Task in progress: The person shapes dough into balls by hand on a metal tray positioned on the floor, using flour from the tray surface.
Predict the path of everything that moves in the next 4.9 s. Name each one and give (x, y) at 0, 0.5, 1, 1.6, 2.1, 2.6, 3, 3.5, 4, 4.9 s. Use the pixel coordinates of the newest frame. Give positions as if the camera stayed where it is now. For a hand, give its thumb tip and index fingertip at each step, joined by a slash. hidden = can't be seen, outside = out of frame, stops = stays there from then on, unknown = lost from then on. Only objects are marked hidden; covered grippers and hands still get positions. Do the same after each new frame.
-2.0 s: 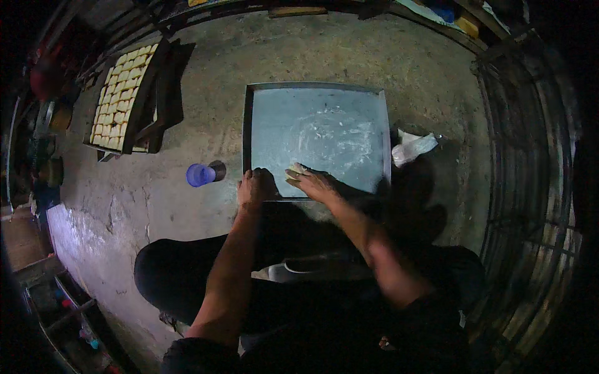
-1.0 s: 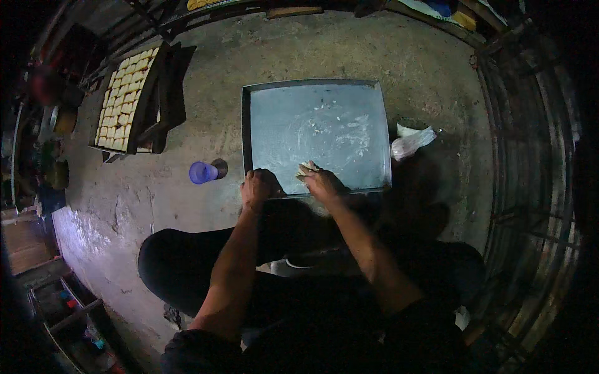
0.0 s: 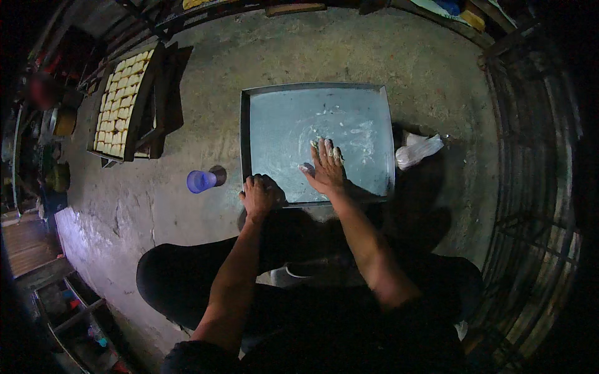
pale yellow lump of dough: (324, 157) (347, 144) (320, 168) (316, 163) (323, 165) (332, 163) (322, 164) (318, 167) (314, 168) (312, 141)
left hand: (271, 191)/(260, 178) (272, 187)/(263, 178) (272, 191)/(262, 180) (269, 190)/(259, 179) (270, 186)/(259, 174) (272, 186)/(262, 172) (273, 158)/(268, 148) (297, 186)/(292, 177) (309, 164)/(310, 165) (294, 133)/(312, 136)
right hand: (302, 169)/(314, 143) (339, 133)/(341, 120) (318, 144)/(326, 126) (307, 179)/(315, 158) (305, 189)/(322, 162) (326, 163)/(329, 158) (331, 159)/(330, 147) (319, 168)/(322, 151) (318, 166)/(318, 153) (313, 156)/(317, 132)

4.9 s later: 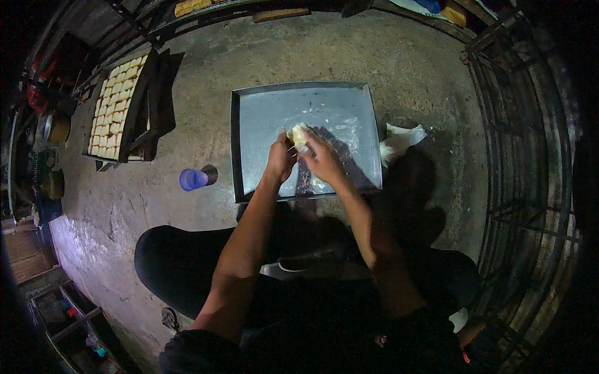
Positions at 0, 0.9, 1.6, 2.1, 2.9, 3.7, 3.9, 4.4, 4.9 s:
pale yellow lump of dough: (299, 137) (303, 130) (312, 125) (296, 121) (315, 131) (310, 126) (295, 121) (286, 118) (312, 115)
left hand: (282, 130)/(299, 133) (303, 129)/(305, 127) (310, 134)/(304, 119) (300, 128)/(302, 126) (314, 132)/(320, 131) (301, 124)/(311, 124) (279, 111)/(302, 116) (278, 110)/(290, 110) (305, 115)/(314, 111)
right hand: (301, 150)/(303, 128) (309, 137)/(310, 128) (327, 124)/(321, 117) (327, 129)/(305, 122) (324, 131)/(322, 123) (320, 136)/(315, 114) (303, 157)/(302, 115) (326, 121)/(322, 97) (323, 116)/(323, 109)

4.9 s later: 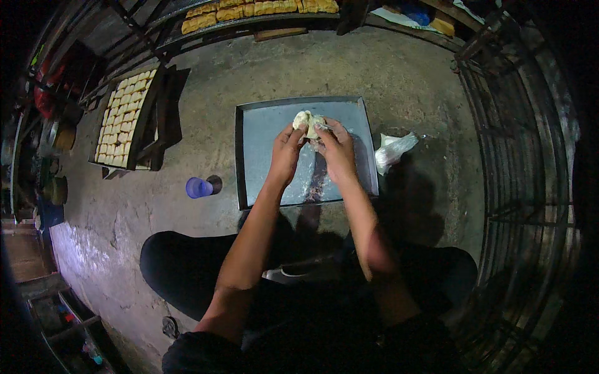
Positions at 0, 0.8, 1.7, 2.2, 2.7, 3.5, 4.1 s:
pale yellow lump of dough: (309, 124) (301, 136) (318, 124) (315, 131) (310, 130) (311, 133) (316, 135)
left hand: (302, 125)/(311, 121) (296, 135)/(301, 139) (310, 119)/(319, 117) (307, 124)/(313, 125) (293, 118)/(299, 125) (315, 137)/(307, 129) (310, 136)/(306, 137)
right hand: (319, 126)/(318, 119) (313, 142)/(309, 124) (352, 113)/(348, 97) (349, 117)/(339, 103) (320, 133)/(319, 125) (327, 132)/(323, 119) (326, 142)/(325, 127)

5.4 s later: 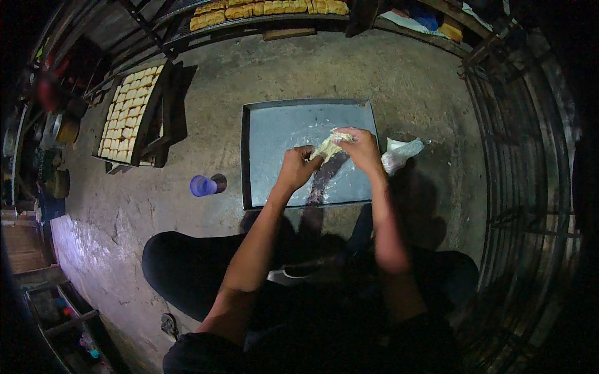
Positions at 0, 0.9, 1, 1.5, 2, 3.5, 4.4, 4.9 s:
pale yellow lump of dough: (329, 147) (312, 137) (311, 138) (318, 127) (321, 149) (315, 164) stops
left hand: (323, 155)/(317, 161) (296, 130)/(319, 133) (301, 132)/(319, 133) (314, 135)/(322, 128) (294, 187)/(290, 183) (296, 204)/(290, 186) (301, 205)/(290, 185) (303, 204)/(293, 184)
right hand: (336, 141)/(336, 132) (307, 149)/(323, 117) (307, 147)/(322, 118) (321, 137)/(322, 120) (319, 155)/(325, 140) (333, 199)/(324, 196) (310, 184)/(313, 170) (316, 195)/(320, 168)

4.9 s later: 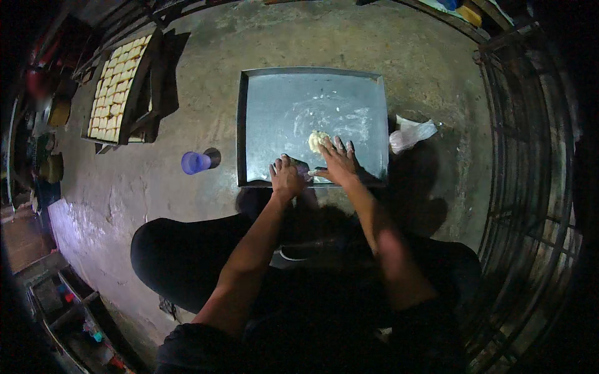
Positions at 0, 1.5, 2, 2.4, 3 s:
left hand: (301, 181)/(291, 159) (311, 172)/(310, 153) (309, 155)/(309, 136) (306, 160)/(305, 135) (323, 146)/(327, 149)
right hand: (315, 172)/(321, 143) (321, 134)/(325, 134) (312, 169)/(322, 147) (332, 141)/(333, 132) (346, 130)/(335, 126)

